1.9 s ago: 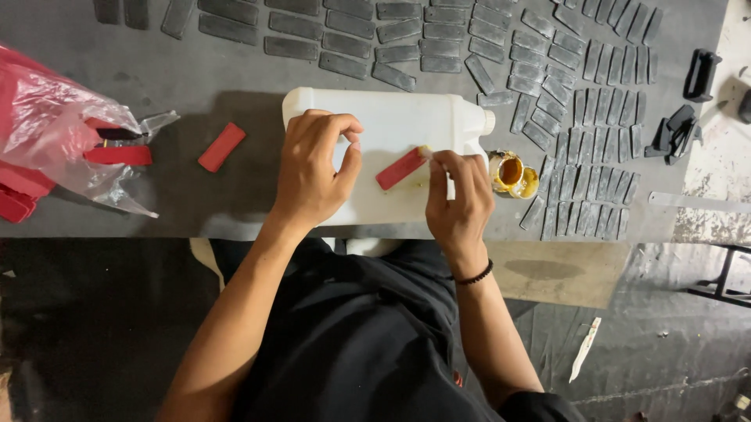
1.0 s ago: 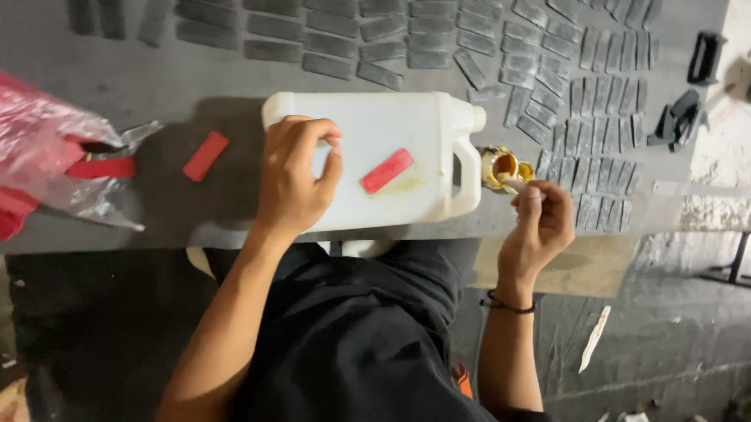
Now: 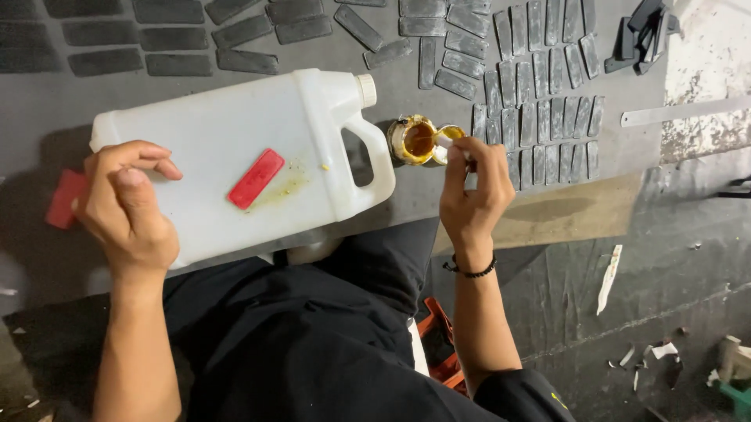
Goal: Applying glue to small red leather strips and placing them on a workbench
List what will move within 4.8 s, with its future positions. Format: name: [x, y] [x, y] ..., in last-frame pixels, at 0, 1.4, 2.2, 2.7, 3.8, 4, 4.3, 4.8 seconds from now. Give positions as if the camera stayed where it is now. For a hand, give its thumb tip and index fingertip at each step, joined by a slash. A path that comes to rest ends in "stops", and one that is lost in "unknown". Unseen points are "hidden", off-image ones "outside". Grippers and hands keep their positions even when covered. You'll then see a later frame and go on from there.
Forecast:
white glue applicator stick: [451, 144] [493, 156] [421, 179] [465, 172] [266, 172] [250, 173] [246, 169] [265, 177]
left hand: [123, 171]/[162, 155] [148, 157]/[163, 155] [147, 173]/[154, 160] [142, 176]/[151, 173] [152, 169]/[161, 193] [145, 172]/[160, 193] stops
right hand: [459, 146]/[455, 144] [510, 169]/[508, 166] [429, 178]/[424, 177] [489, 178]/[484, 180] [272, 168]/[263, 164] [256, 169]/[247, 167] [254, 163]/[243, 161] [279, 176]/[270, 174]

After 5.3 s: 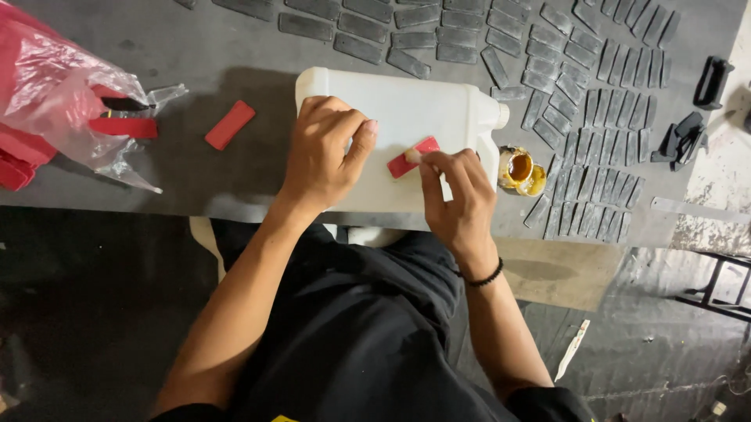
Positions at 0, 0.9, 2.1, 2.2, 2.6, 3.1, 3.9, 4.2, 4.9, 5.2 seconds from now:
white glue applicator stick: [424, 161] [404, 166] [449, 160] [443, 182] [490, 192] [485, 203] [482, 195] [489, 198] [528, 232] [551, 245]
red leather strip: [413, 157] [413, 157] [413, 157] [413, 157] [413, 157] [414, 160] [422, 163] [447, 160] [523, 177] [570, 165]
left hand: [376, 123]/[364, 142] [375, 122]/[362, 142] [374, 122]/[361, 142] [374, 122]/[363, 141] [365, 139]/[377, 133] [399, 186]/[402, 169] [405, 177]/[408, 168] [433, 175]/[427, 164] [522, 178]/[518, 171] [577, 158]/[581, 153]
right hand: [428, 158]/[423, 157] [407, 167]/[396, 168] [455, 159]/[448, 160] [438, 177]/[434, 177] [509, 196]/[506, 192] [502, 207]/[498, 201] [498, 199]/[495, 194] [504, 202]/[502, 198] [541, 239]/[538, 233] [562, 254]/[559, 248]

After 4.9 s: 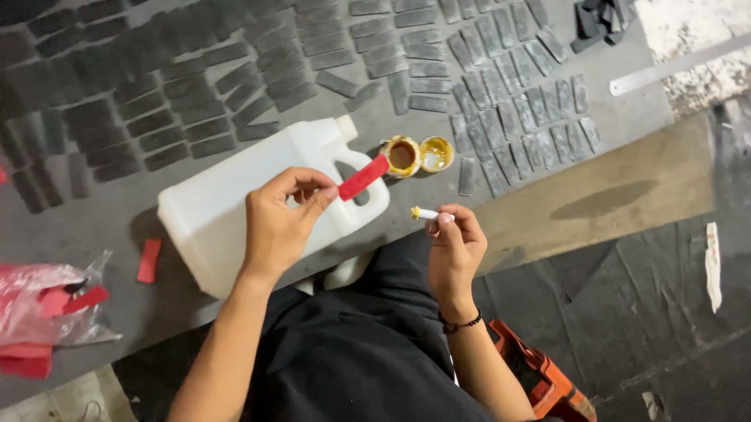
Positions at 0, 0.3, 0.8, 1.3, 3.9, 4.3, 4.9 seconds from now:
white glue applicator stick: [428, 215] [471, 211] [490, 188] [477, 136] hidden hidden [328, 224]
red leather strip: [363, 178] [415, 137] [431, 74] [378, 33] outside outside outside
left hand: [338, 188]/[330, 185] [395, 134]/[393, 129] [414, 65]/[416, 58] [354, 23]/[355, 20] outside outside [197, 296]/[212, 287]
right hand: [442, 215]/[440, 209] [487, 214]/[483, 208] [505, 190]/[502, 185] [493, 139]/[489, 135] unknown

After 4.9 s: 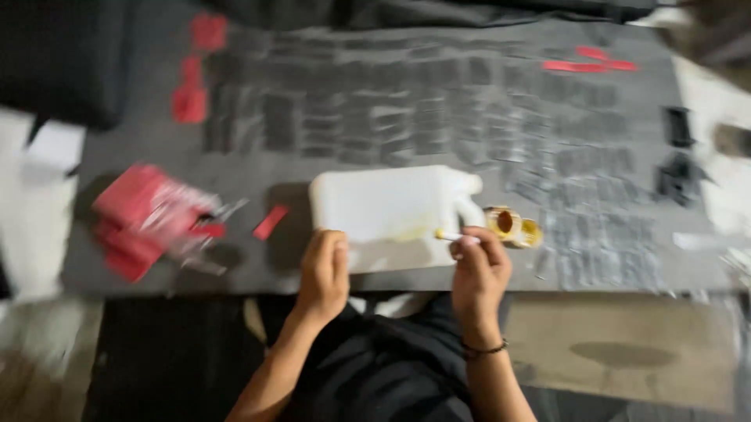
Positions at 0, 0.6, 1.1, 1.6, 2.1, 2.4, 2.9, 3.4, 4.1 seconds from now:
white glue applicator stick: [451, 237] [426, 242] [452, 248] [480, 256] [522, 252] [523, 230] [517, 223] [529, 235] [528, 236]
red leather strip: [271, 222] [271, 222] [269, 219] [287, 216] [406, 225] stops
left hand: [341, 246]/[346, 247] [262, 229]/[240, 217] [266, 231]/[253, 224] [289, 230]/[276, 222] [405, 235]/[393, 213] [398, 231]/[394, 219] [394, 228]/[390, 218] [388, 225]/[389, 217] [388, 228]/[391, 221]
right hand: [468, 241]/[467, 235] [442, 245]/[438, 241] [468, 251]/[464, 246] [496, 260]/[494, 253] [535, 258]/[537, 252] [529, 231]/[532, 226] [517, 221]/[519, 216] [533, 236]/[535, 231] [536, 237]/[533, 234]

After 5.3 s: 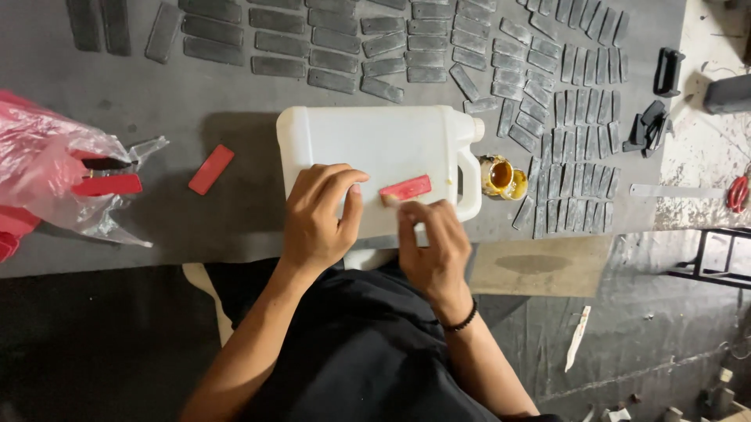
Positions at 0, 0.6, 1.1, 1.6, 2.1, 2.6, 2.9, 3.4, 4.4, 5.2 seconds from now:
white glue applicator stick: [400, 205] [394, 204] [430, 202] [394, 200] [416, 190] [437, 182] [439, 194] [433, 190] [478, 227] [517, 182]
right hand: [410, 204]/[404, 204] [404, 203]/[398, 205] [433, 207]/[424, 206] [408, 197]/[400, 196] [423, 191]/[413, 191] [441, 185]/[438, 186] [443, 190]/[440, 193] [441, 195]/[436, 196] [491, 228]/[486, 228] [521, 180]/[525, 177]

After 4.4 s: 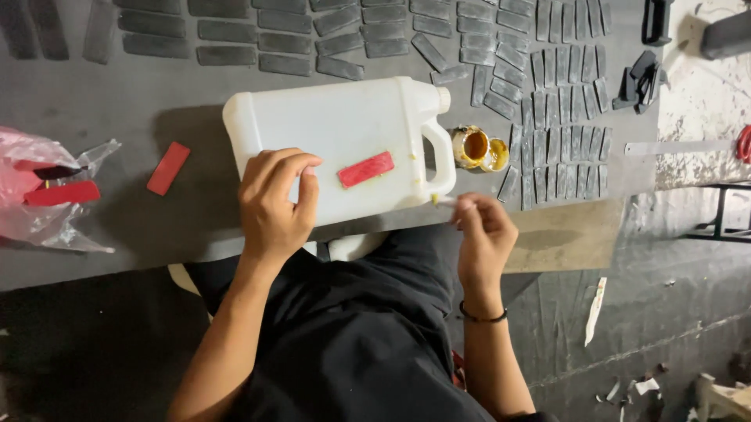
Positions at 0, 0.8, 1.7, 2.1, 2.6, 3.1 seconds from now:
white glue applicator stick: [448, 200] [490, 150] [536, 175] [431, 172] [390, 157] [376, 187]
right hand: [462, 200]/[457, 201] [494, 148]/[497, 144] [550, 185]/[547, 184] [446, 172]/[445, 171] [398, 158]/[394, 158] [385, 185]/[378, 188]

